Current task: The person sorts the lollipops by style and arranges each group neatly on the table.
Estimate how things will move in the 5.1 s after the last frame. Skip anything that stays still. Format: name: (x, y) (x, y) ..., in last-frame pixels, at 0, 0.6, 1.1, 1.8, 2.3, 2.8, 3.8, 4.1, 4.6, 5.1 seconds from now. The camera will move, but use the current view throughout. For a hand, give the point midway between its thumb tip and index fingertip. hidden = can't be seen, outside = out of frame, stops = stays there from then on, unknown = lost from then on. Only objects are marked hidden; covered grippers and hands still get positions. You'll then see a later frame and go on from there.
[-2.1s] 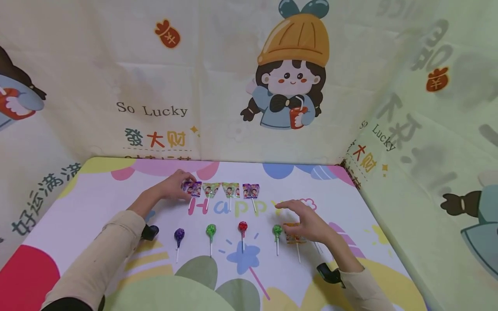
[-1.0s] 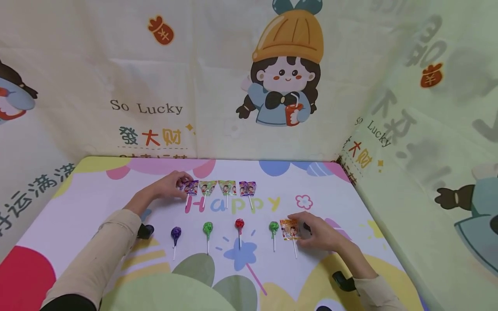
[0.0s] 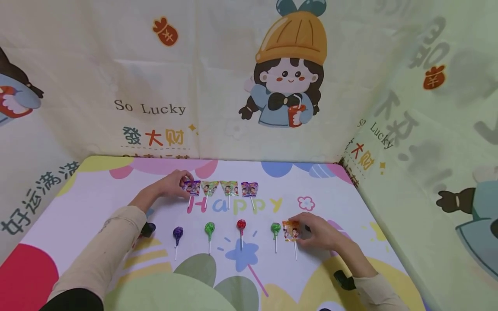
orange flat-packet lollipop: (292, 231) (292, 232) (292, 233) (292, 231) (291, 224) (288, 209) (274, 196) (271, 193) stops
right hand: (295, 233) (295, 237) (295, 237) (296, 233) (295, 225) (289, 211) (275, 196) (272, 194) stops

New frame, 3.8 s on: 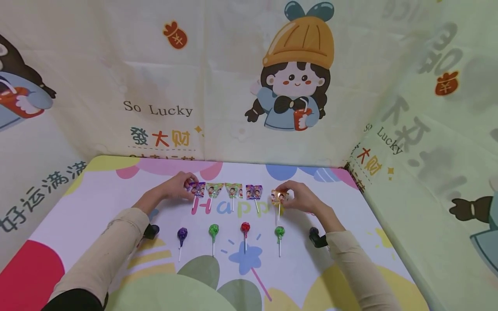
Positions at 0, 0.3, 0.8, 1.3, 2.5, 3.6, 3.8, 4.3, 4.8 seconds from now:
left hand: (194, 192) (194, 191) (193, 191) (193, 191) (190, 190) (168, 198) (160, 203) (148, 221) (147, 231)
right hand: (279, 199) (277, 197) (274, 195) (273, 195) (272, 196) (250, 211) (245, 214) (226, 222) (205, 230)

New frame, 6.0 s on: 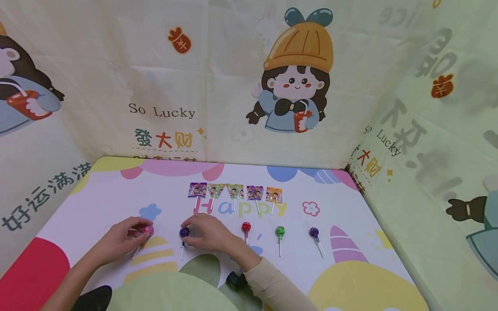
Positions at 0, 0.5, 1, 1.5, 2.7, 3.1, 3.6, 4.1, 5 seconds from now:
pink round lollipop: (148, 231) (148, 230) (148, 230) (165, 224) (189, 222) stops
purple round lollipop: (184, 232) (184, 231) (184, 232) (186, 234) (194, 233) (194, 234) (198, 227) (200, 222) (200, 222)
left hand: (149, 234) (149, 233) (149, 233) (167, 227) (189, 224) stops
right hand: (180, 237) (179, 235) (180, 235) (183, 236) (191, 236) (191, 236) (194, 229) (196, 224) (199, 221)

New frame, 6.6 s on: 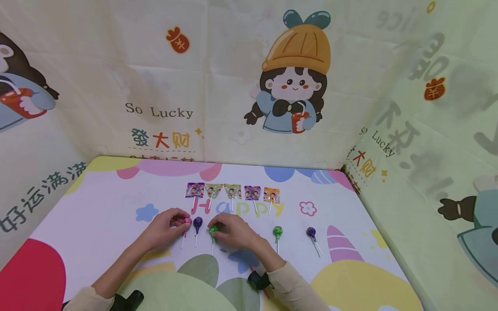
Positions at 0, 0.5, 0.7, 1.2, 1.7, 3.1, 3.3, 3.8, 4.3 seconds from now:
green round lollipop: (213, 230) (213, 230) (213, 227) (210, 221) stops
right hand: (209, 234) (208, 234) (208, 231) (205, 225) (205, 223) (234, 228) (237, 229) stops

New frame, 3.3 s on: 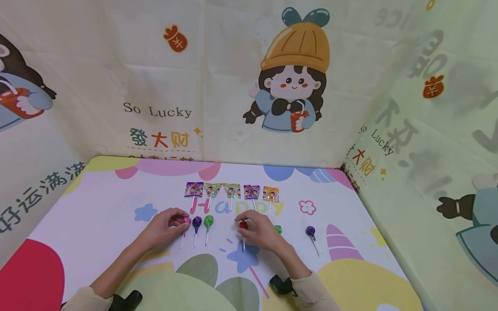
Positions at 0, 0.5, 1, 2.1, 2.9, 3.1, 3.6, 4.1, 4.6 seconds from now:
red round lollipop: (244, 225) (243, 225) (243, 226) (226, 219) (220, 219) stops
right hand: (236, 228) (238, 229) (238, 230) (221, 222) (213, 222) (213, 222) (216, 221) (226, 224) (238, 225)

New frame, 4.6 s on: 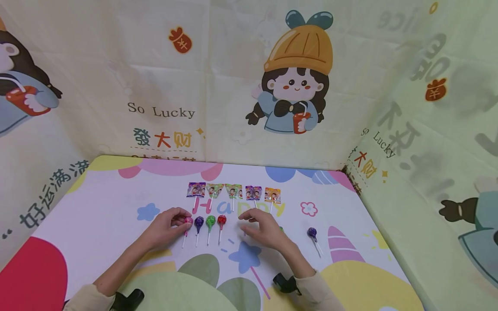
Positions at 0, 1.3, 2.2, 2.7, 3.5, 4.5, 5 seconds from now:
green round lollipop: hidden (279, 230) (278, 231) (278, 231) (269, 226) (253, 221) (243, 220)
right hand: (240, 226) (276, 230) (276, 234) (276, 234) (266, 228) (249, 223) (239, 221)

